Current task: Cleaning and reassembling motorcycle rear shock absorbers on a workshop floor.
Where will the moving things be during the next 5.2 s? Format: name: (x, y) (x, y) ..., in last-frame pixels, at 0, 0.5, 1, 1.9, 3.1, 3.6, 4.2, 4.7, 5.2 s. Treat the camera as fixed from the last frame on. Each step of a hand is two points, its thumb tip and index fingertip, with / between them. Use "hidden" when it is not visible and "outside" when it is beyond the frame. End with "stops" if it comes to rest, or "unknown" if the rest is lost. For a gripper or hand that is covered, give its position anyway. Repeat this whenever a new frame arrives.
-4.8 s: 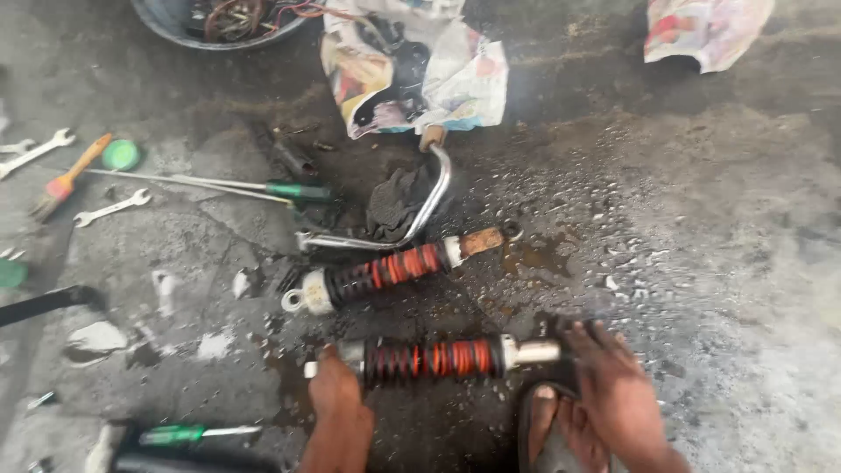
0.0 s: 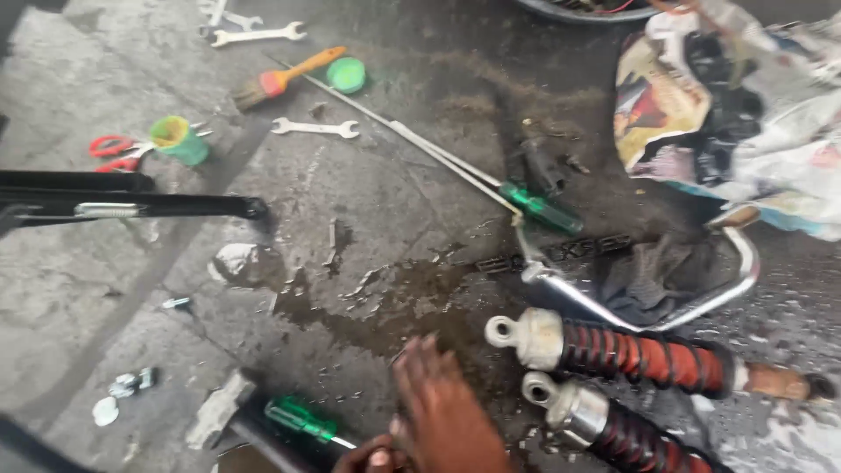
red-spring shock absorber with rusty end: (657, 361) (657, 361) (657, 361) (657, 361) (647, 352) outside outside outside outside
small dark piece of sandpaper: hidden hidden hidden (574, 393) (792, 382) outside hidden hidden hidden
left hand: (377, 453)/(380, 442) (288, 408)/(227, 385) (300, 434)/(251, 424) (299, 431)/(244, 417) (629, 401)/(654, 310) unknown
right hand: (393, 426)/(402, 358) (314, 316)/(346, 255) (254, 325)/(269, 266) (610, 403)/(598, 383) (797, 408)/(776, 345) outside unknown

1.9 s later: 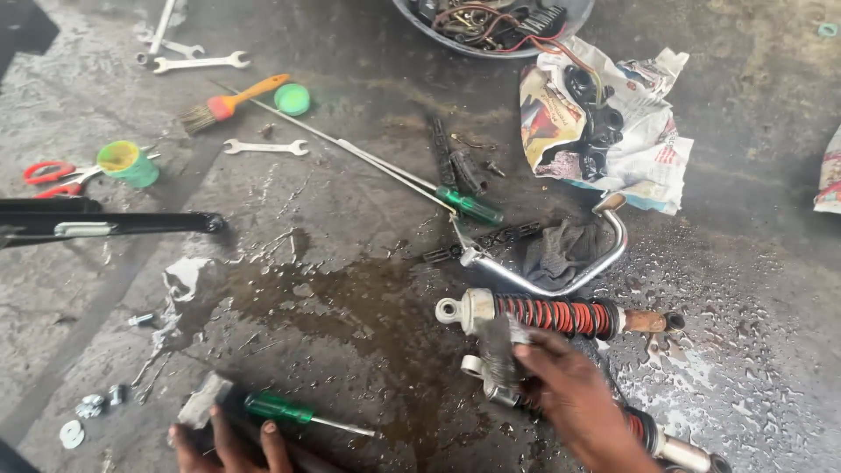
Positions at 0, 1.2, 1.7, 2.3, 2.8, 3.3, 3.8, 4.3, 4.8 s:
red-spring shock absorber with rusty end: (562, 317) (556, 318) (769, 404) outside outside outside outside (710, 466) outside
small dark piece of sandpaper: (499, 349) (654, 324) outside outside outside outside outside outside outside
left hand: (265, 423)/(211, 414) (539, 350)/(553, 278) outside/(742, 458) outside outside outside outside outside/(695, 466) outside
right hand: (526, 352)/(518, 340) (657, 342)/(642, 299) outside/(840, 303) outside outside outside outside outside outside

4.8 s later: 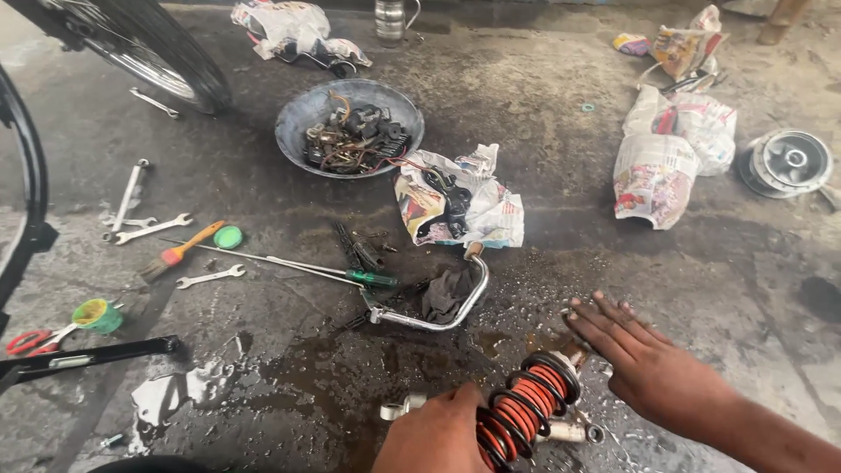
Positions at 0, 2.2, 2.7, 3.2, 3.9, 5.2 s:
red-spring shock absorber with rusty end: (513, 420) hidden outside (504, 440) (416, 348) (426, 355)
small dark piece of sandpaper: (581, 328) hidden (611, 378) (689, 345) hidden hidden
right hand: (609, 380)/(561, 320) outside (612, 434)/(595, 358) (680, 369)/(642, 326) (500, 436)/(490, 417) (495, 364)/(490, 329)

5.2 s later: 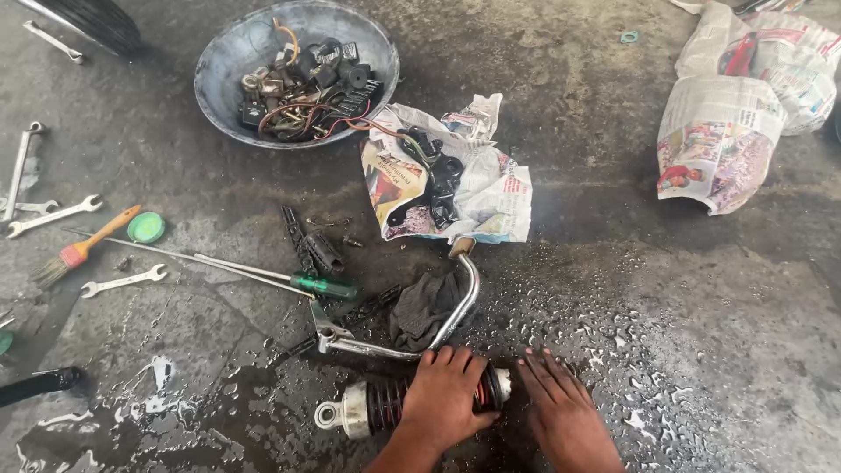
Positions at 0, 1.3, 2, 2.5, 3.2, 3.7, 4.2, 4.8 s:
red-spring shock absorber with rusty end: (440, 397) (430, 395) (432, 392) (438, 389) (446, 378) (456, 397) stops
small dark piece of sandpaper: hidden (530, 361) (524, 363) (521, 376) hidden hidden hidden (518, 387)
left hand: (495, 424)/(479, 364) (484, 418)/(470, 359) (484, 415)/(472, 356) (485, 413)/(470, 356) (489, 408)/(477, 349) (493, 420)/(484, 363) (495, 423)/(483, 364) (490, 416)/(477, 362)
right hand: (533, 406)/(528, 356) (536, 406)/(530, 353) (534, 397)/(525, 362) (540, 399)/(530, 365) (529, 392)/(524, 360) (525, 409)/(520, 377) (543, 393)/(537, 374) (526, 401)/(516, 378)

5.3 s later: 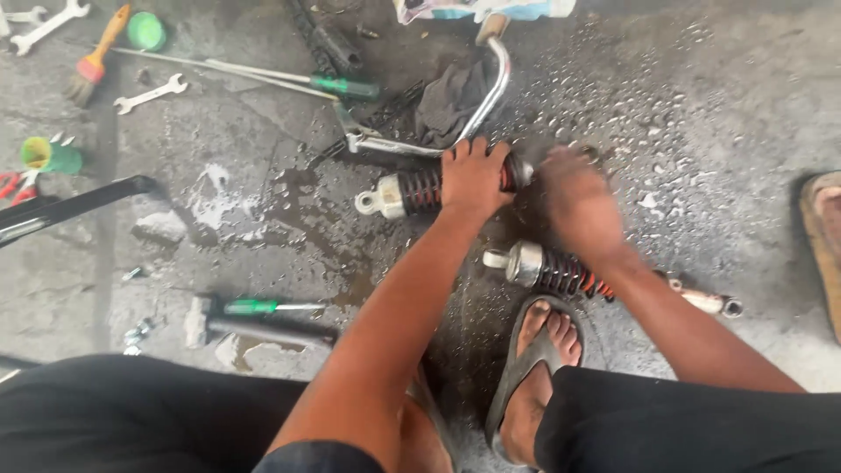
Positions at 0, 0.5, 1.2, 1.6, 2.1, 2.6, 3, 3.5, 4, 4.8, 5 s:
small dark piece of sandpaper: (544, 156) (554, 165) (536, 152) (550, 153) (539, 161) (541, 162) (570, 167) (608, 146) (534, 163) (555, 161) (550, 148)
right hand: (566, 173)/(556, 157) (550, 183)/(549, 151) (541, 192)/(537, 154) (547, 193)/(551, 138) (556, 195)/(549, 169) (556, 191)/(553, 162) (573, 160)/(578, 147) (598, 153)/(607, 145) (538, 185)/(543, 167) (562, 179)/(558, 138) (559, 191)/(559, 129)

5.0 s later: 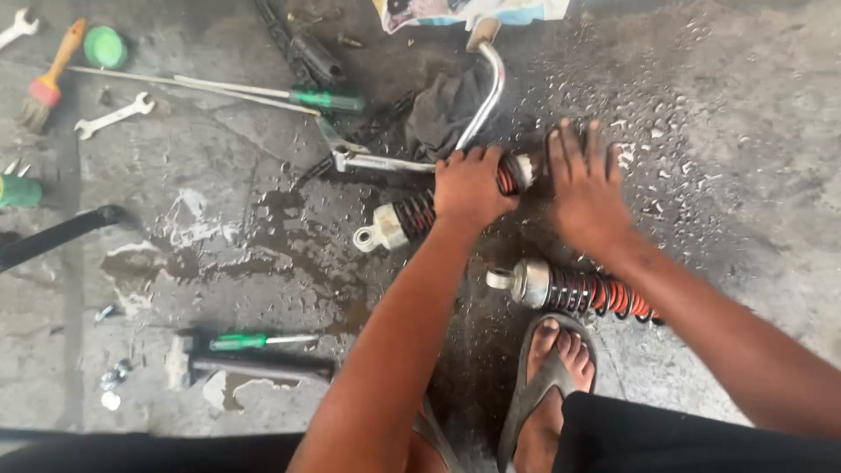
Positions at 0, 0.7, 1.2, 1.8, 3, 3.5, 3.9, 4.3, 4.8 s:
red-spring shock absorber with rusty end: (470, 194) (468, 190) (468, 189) (473, 190) (469, 193) (479, 185) (474, 190) (481, 207) (486, 229)
small dark piece of sandpaper: (552, 155) (558, 163) (574, 154) (568, 173) (538, 201) (578, 184) (545, 188) (550, 208) (560, 224)
left hand: (520, 204)/(501, 150) (513, 205)/(501, 151) (512, 204)/(498, 148) (511, 211)/(501, 155) (502, 221)/(508, 163) (506, 216)/(510, 159) (503, 215)/(506, 156) (511, 242)/(519, 180) (535, 264)/(521, 204)
right hand: (562, 200)/(561, 135) (559, 188)/(580, 136) (573, 183)/(569, 139) (564, 192)/(558, 165) (568, 225)/(553, 192) (570, 199)/(552, 163) (544, 212)/(548, 179) (547, 237)/(563, 231) (567, 251)/(583, 243)

